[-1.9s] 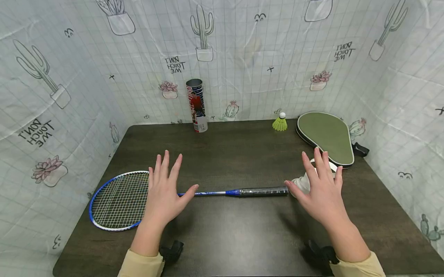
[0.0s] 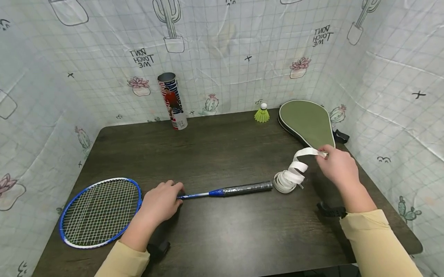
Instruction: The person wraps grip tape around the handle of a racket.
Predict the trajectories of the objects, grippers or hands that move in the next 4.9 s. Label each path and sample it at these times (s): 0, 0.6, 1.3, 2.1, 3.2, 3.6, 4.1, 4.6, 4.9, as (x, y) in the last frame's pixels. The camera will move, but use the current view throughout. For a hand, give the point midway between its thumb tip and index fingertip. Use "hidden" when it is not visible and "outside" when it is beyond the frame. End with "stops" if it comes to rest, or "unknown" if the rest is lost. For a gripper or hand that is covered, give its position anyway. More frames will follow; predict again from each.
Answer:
blue and white badminton racket: (186, 197) (188, 198) (185, 176) (181, 157) (175, 140) (171, 145) (169, 146) (160, 145) (155, 144)
white grip tape: (293, 174) (296, 170) (274, 171) (278, 178) (269, 169) (270, 170) (268, 169) stops
left hand: (191, 197) (192, 200) (190, 179) (191, 161) (187, 142) (209, 136) (215, 138) (208, 137) (202, 132)
right hand: (324, 152) (316, 140) (273, 160) (242, 142) (231, 130) (229, 135) (222, 137) (218, 143) (219, 149)

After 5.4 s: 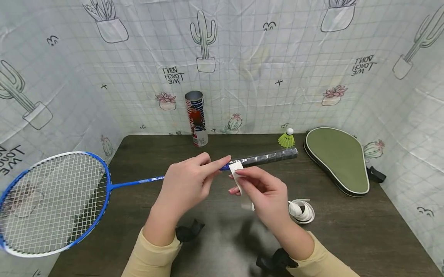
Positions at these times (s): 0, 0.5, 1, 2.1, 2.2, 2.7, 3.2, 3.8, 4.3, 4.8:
white grip tape: (295, 209) (296, 209) (302, 206) (291, 202) (291, 202) (291, 201) (290, 202) stops
left hand: (230, 164) (234, 166) (232, 167) (230, 167) (229, 167) (232, 159) (235, 165) (228, 162) (231, 165) (226, 173)
right hand: (244, 177) (245, 174) (247, 175) (240, 166) (239, 168) (244, 167) (245, 165) (234, 174) (236, 174) (233, 168)

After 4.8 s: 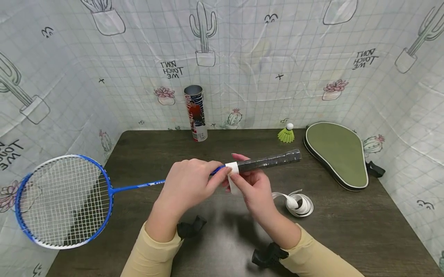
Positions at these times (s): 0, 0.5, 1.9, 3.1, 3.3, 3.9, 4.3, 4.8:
blue and white badminton racket: (184, 178) (191, 172) (202, 159) (195, 165) (197, 164) (198, 161) (198, 161) (195, 163)
white grip tape: (292, 202) (293, 202) (292, 196) (253, 161) stops
left hand: (231, 174) (239, 166) (212, 159) (197, 162) (200, 163) (198, 156) (199, 158) (195, 159)
right hand: (238, 168) (245, 169) (256, 164) (258, 170) (260, 168) stops

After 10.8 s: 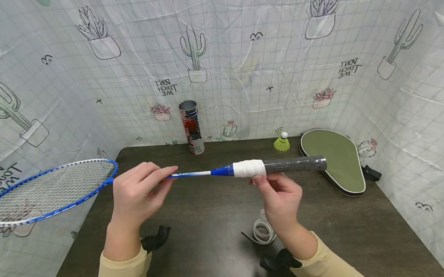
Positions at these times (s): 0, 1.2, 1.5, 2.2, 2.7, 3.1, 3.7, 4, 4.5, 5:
white grip tape: (250, 168) (251, 170) (251, 166) (252, 170) (250, 169) (252, 170) (253, 169) (259, 164) stops
left hand: (182, 171) (179, 172) (178, 169) (178, 172) (177, 172) (179, 175) (173, 166) (165, 161) (168, 162) (169, 170)
right hand: (261, 178) (263, 177) (263, 177) (266, 178) (265, 176) (265, 176) (268, 178) (271, 173) stops

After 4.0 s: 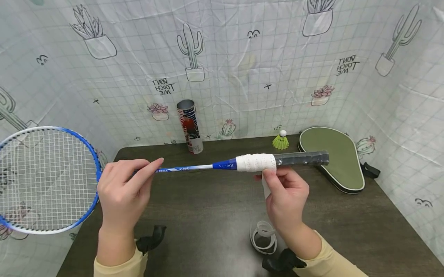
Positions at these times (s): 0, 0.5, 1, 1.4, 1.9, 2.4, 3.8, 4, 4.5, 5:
blue and white badminton racket: (182, 168) (181, 169) (178, 174) (177, 172) stops
left hand: (163, 162) (166, 163) (167, 170) (167, 168) (164, 171) (167, 165) (167, 166) stops

